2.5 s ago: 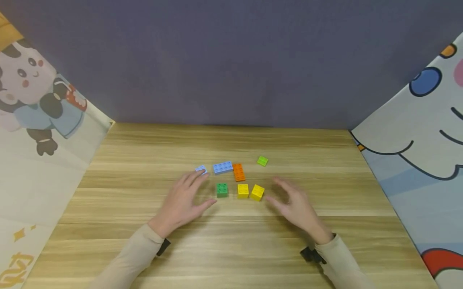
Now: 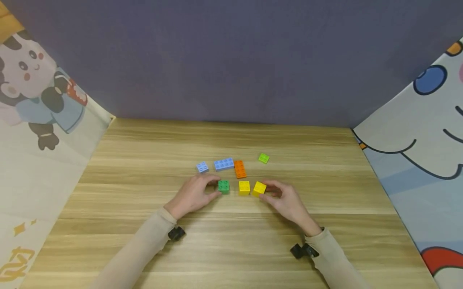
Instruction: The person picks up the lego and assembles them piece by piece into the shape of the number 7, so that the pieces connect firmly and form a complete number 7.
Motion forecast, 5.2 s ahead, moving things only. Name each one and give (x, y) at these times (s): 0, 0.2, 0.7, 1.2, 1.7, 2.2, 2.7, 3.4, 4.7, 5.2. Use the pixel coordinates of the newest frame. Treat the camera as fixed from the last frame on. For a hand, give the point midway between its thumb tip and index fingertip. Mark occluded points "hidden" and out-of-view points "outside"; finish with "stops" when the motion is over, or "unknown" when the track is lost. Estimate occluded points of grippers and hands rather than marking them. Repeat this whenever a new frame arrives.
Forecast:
dark green square brick: (224, 186) (224, 186) (225, 189) (226, 190) (227, 190) (227, 190) (227, 191) (227, 192) (230, 197) (230, 198)
yellow square brick: (259, 189) (260, 189) (262, 188) (261, 185) (262, 182) (258, 181) (248, 180) (236, 183) (232, 188) (231, 188)
right hand: (263, 192) (264, 192) (266, 191) (266, 188) (267, 184) (262, 182) (252, 182) (239, 183) (235, 190) (233, 189)

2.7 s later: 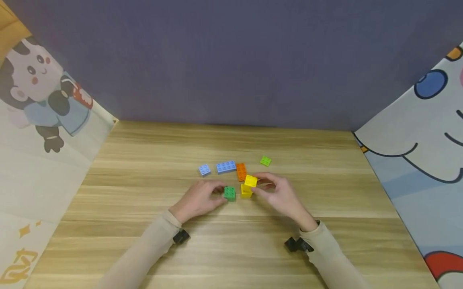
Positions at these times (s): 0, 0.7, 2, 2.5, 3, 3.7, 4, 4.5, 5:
yellow square brick: (250, 183) (238, 185) (234, 190) stops
right hand: (254, 185) (241, 186) (237, 192) stops

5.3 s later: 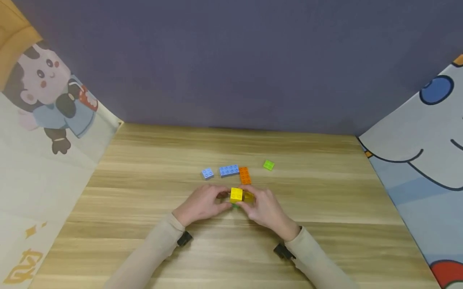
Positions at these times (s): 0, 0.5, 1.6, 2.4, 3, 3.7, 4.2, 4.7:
right hand: (239, 198) (239, 198) (245, 197) (252, 195) stops

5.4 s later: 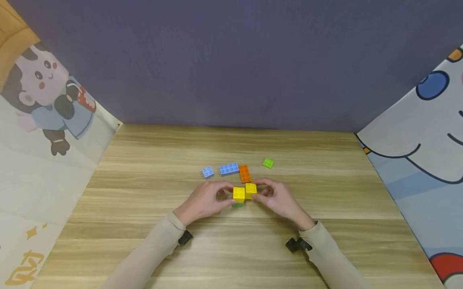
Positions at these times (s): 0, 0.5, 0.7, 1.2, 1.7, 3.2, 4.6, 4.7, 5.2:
yellow square brick: (251, 190) (253, 188) (253, 187) (254, 186) (254, 184) (243, 187) stops
right hand: (255, 192) (257, 190) (257, 189) (257, 188) (258, 185) (245, 190) stops

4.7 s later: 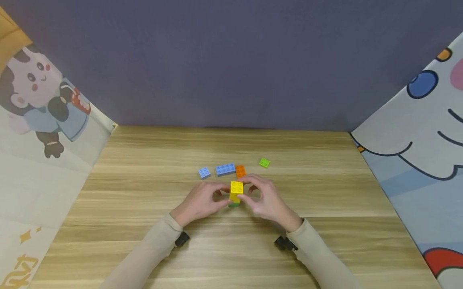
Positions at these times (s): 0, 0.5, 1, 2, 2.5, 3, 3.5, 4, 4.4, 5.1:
left hand: (234, 198) (234, 193) (236, 190) (244, 193) (236, 190) (239, 184) (242, 179) (242, 177) (241, 177) (244, 173)
right hand: (239, 191) (239, 192) (238, 193) (247, 192) stops

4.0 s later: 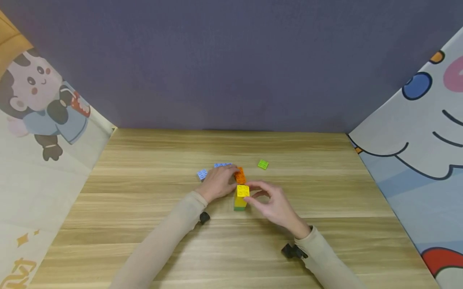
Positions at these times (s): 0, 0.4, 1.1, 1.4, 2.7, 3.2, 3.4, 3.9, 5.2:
orange rectangular brick: (240, 176) (240, 176) (242, 174) (243, 174) (242, 176) (234, 176) (233, 175) (230, 175) (236, 186)
left hand: (241, 178) (240, 179) (243, 175) (243, 176) (240, 178) (233, 178) (231, 177) (227, 178) (232, 190)

